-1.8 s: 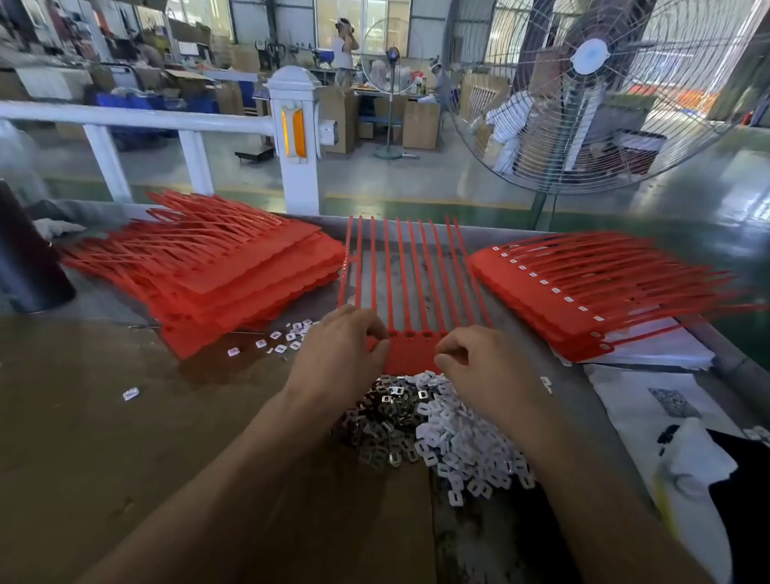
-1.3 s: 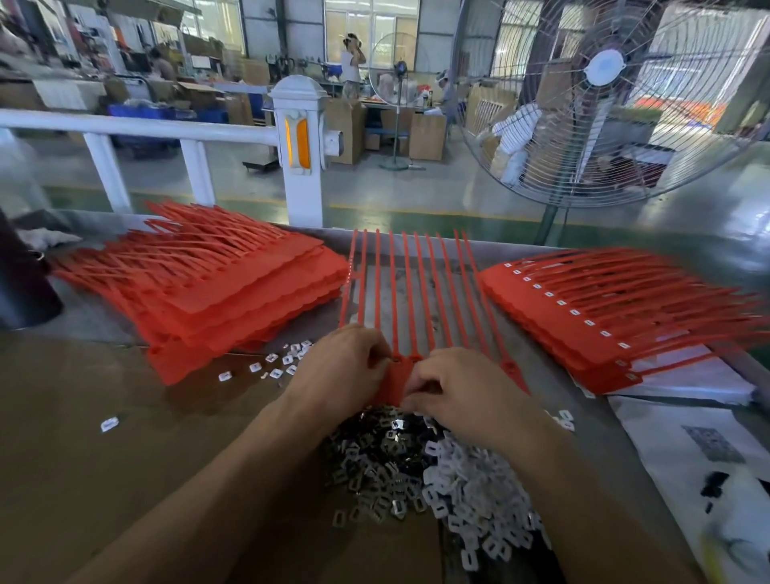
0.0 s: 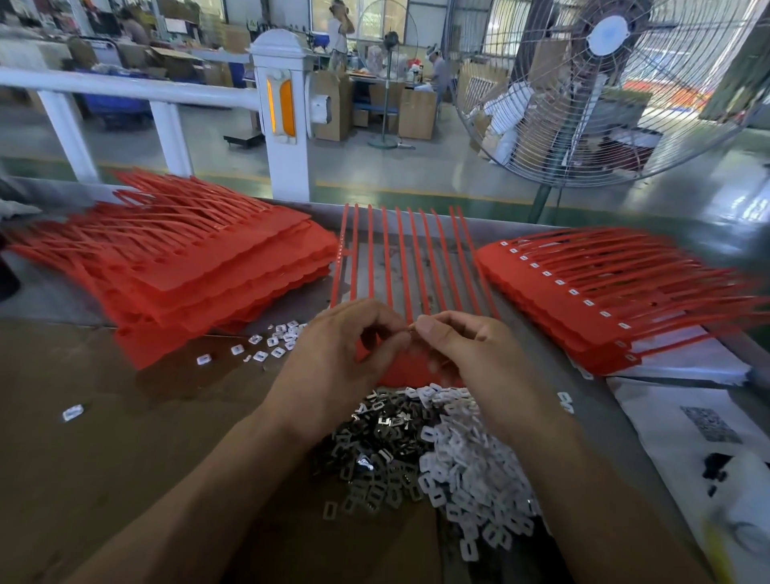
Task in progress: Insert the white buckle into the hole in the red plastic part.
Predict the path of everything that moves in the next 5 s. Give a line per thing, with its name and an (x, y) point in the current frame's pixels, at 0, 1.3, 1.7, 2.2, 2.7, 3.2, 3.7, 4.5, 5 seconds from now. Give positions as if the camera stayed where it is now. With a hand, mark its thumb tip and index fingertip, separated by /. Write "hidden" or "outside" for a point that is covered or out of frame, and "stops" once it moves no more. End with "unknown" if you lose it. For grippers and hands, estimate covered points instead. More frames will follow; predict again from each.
white buckle: hidden (454, 373) (422, 351) (410, 345) (330, 335) (333, 335) stops
left hand: (408, 339)/(406, 335) (417, 384)/(405, 379) (428, 364)/(424, 350) (413, 354)/(411, 342) (332, 331)/(331, 328) (326, 324)/(328, 325) (334, 323)/(334, 334) (327, 322)/(331, 339) (339, 328)/(337, 343)
right hand: (418, 316)/(405, 331) (454, 364)/(454, 369) (426, 340)/(423, 355) (429, 334)/(420, 347) (443, 340)/(440, 346) (439, 344)/(439, 352) (428, 368)/(432, 376) (426, 381)/(434, 385) (426, 383)/(435, 384)

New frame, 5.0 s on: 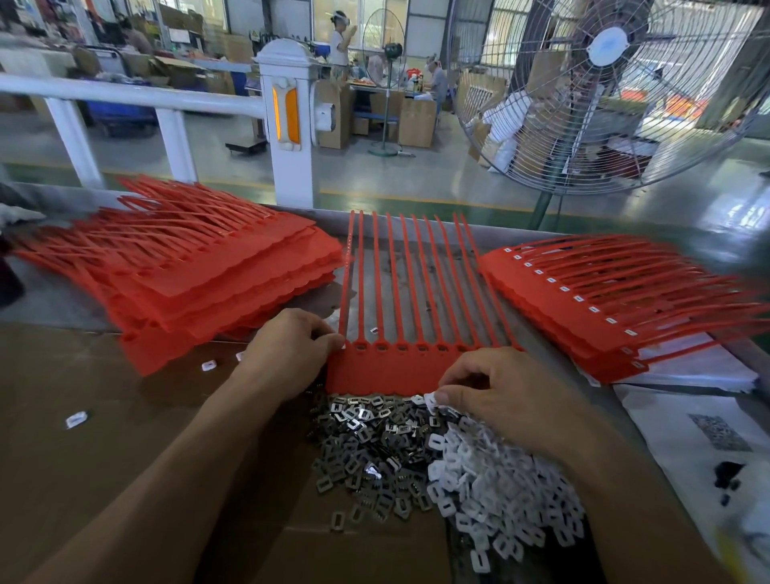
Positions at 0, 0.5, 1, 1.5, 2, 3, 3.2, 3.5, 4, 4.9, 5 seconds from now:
white buckle: hidden hidden hidden (453, 400) (438, 349) (431, 344) (429, 343) (371, 333) (363, 349) hidden hidden
left hand: (344, 334)/(342, 349) (341, 338)/(331, 358) (345, 335)/(345, 346) (331, 322)/(335, 327) (425, 362)/(426, 346) (432, 360)/(423, 341) (432, 357)/(425, 347) (374, 334)/(371, 328) (369, 344)/(364, 339) (358, 350)/(373, 340) (355, 352)/(374, 341)
right hand: (432, 390)/(441, 391) (438, 386)/(443, 391) (443, 397)/(447, 397) (452, 389)/(456, 396) (443, 343)/(435, 352) (434, 340)/(427, 349) (435, 341)/(426, 350) (449, 335)/(442, 346) (444, 348)/(441, 358) (441, 354)/(441, 363) (440, 355)/(440, 364)

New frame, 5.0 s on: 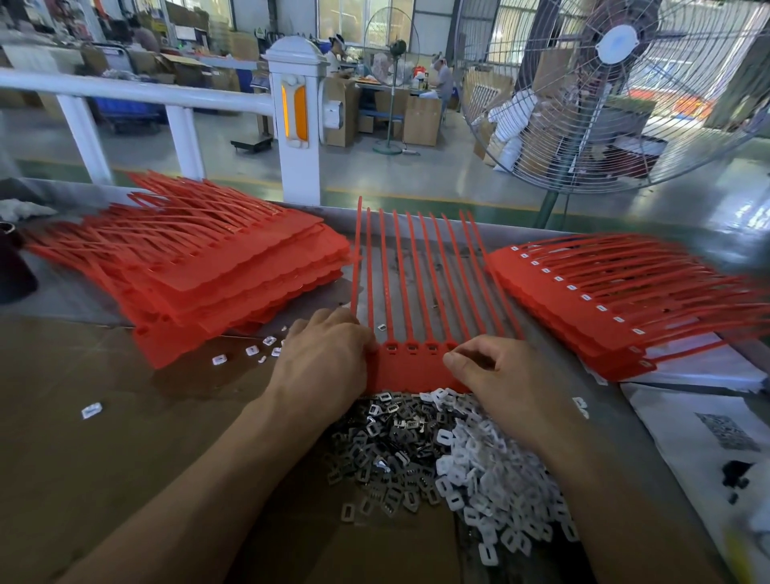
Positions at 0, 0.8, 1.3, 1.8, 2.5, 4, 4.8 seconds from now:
white buckle: hidden (437, 396) (434, 373) (430, 347) (385, 326) hidden (391, 346)
left hand: (363, 348)/(382, 338) (349, 346)/(378, 335) (408, 351)/(424, 341) (434, 352)/(425, 351) (386, 325)/(382, 320) (392, 345)/(397, 346) (371, 347)/(398, 338)
right hand: (448, 352)/(447, 361) (439, 389)/(435, 383) (434, 364)/(432, 373) (437, 340)/(428, 350) (449, 332)/(441, 339) (435, 361)/(433, 366) (452, 391)/(447, 382)

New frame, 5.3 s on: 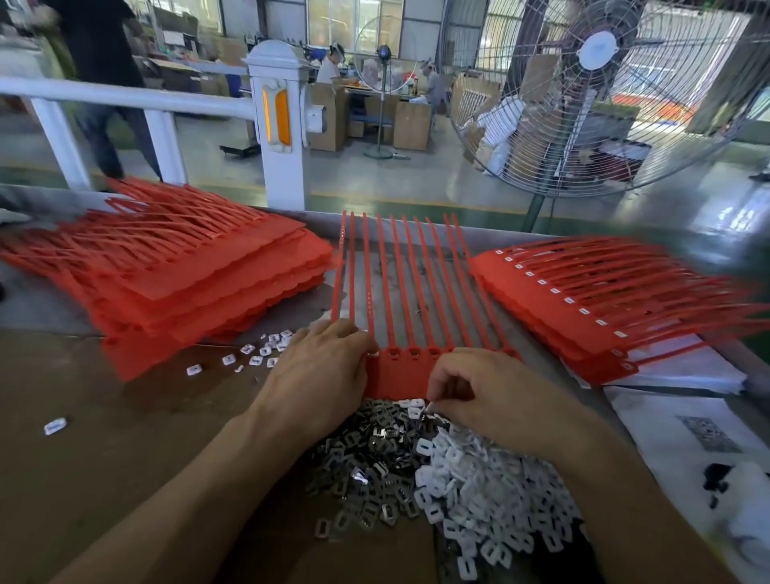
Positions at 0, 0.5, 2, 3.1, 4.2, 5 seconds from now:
white buckle: (430, 408) (417, 372) (409, 343) (396, 352) hidden hidden
left hand: (362, 350)/(381, 339) (396, 364)/(407, 350) (408, 354)/(409, 349) (399, 343)/(392, 339) (378, 359)/(404, 342) (368, 362)/(397, 340)
right hand: (427, 407)/(433, 403) (418, 368)/(423, 373) (417, 342)/(407, 348) (430, 345)/(430, 357) (436, 375)/(437, 381) (443, 398)/(450, 398)

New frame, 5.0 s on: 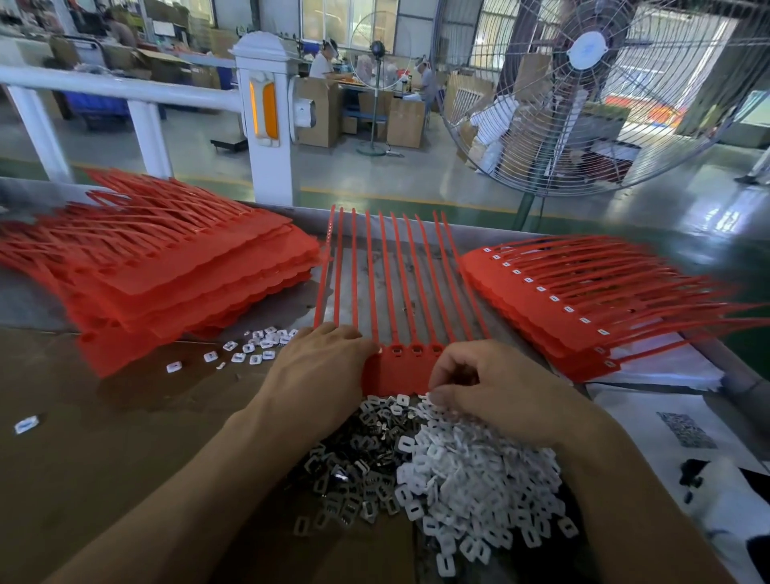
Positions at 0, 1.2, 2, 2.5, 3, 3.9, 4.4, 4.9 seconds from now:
white buckle: (431, 401) (401, 351) stops
white buckle: hidden hidden hidden hidden hidden (399, 401) (404, 353) (391, 346)
left hand: (353, 359)/(384, 337) (362, 361)/(377, 348) (365, 362)/(374, 348) (367, 363)/(379, 337) (380, 367)/(383, 332) (381, 364)/(386, 335) (378, 353)/(386, 337) (387, 338)/(383, 352)
right hand: (427, 395)/(434, 394) (407, 346)/(389, 347) (401, 348)/(392, 345) (397, 352)/(388, 340) (415, 369)/(390, 348) (398, 402)/(401, 398) (404, 353)/(412, 356) (393, 345)/(395, 339)

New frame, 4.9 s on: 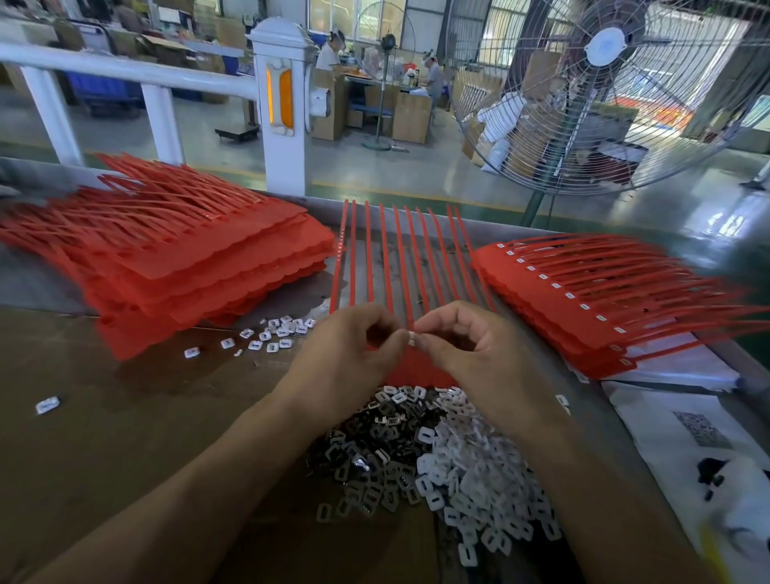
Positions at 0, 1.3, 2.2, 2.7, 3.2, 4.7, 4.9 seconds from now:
white buckle: (411, 338) (431, 344) stops
left hand: (407, 330)/(404, 344) (368, 345)/(369, 318) stops
right hand: (414, 337)/(416, 331) (431, 343)/(426, 326) (451, 347)/(424, 336) (476, 353)/(437, 331) (457, 355)/(424, 338) (467, 410)/(462, 398) (460, 405)/(460, 400)

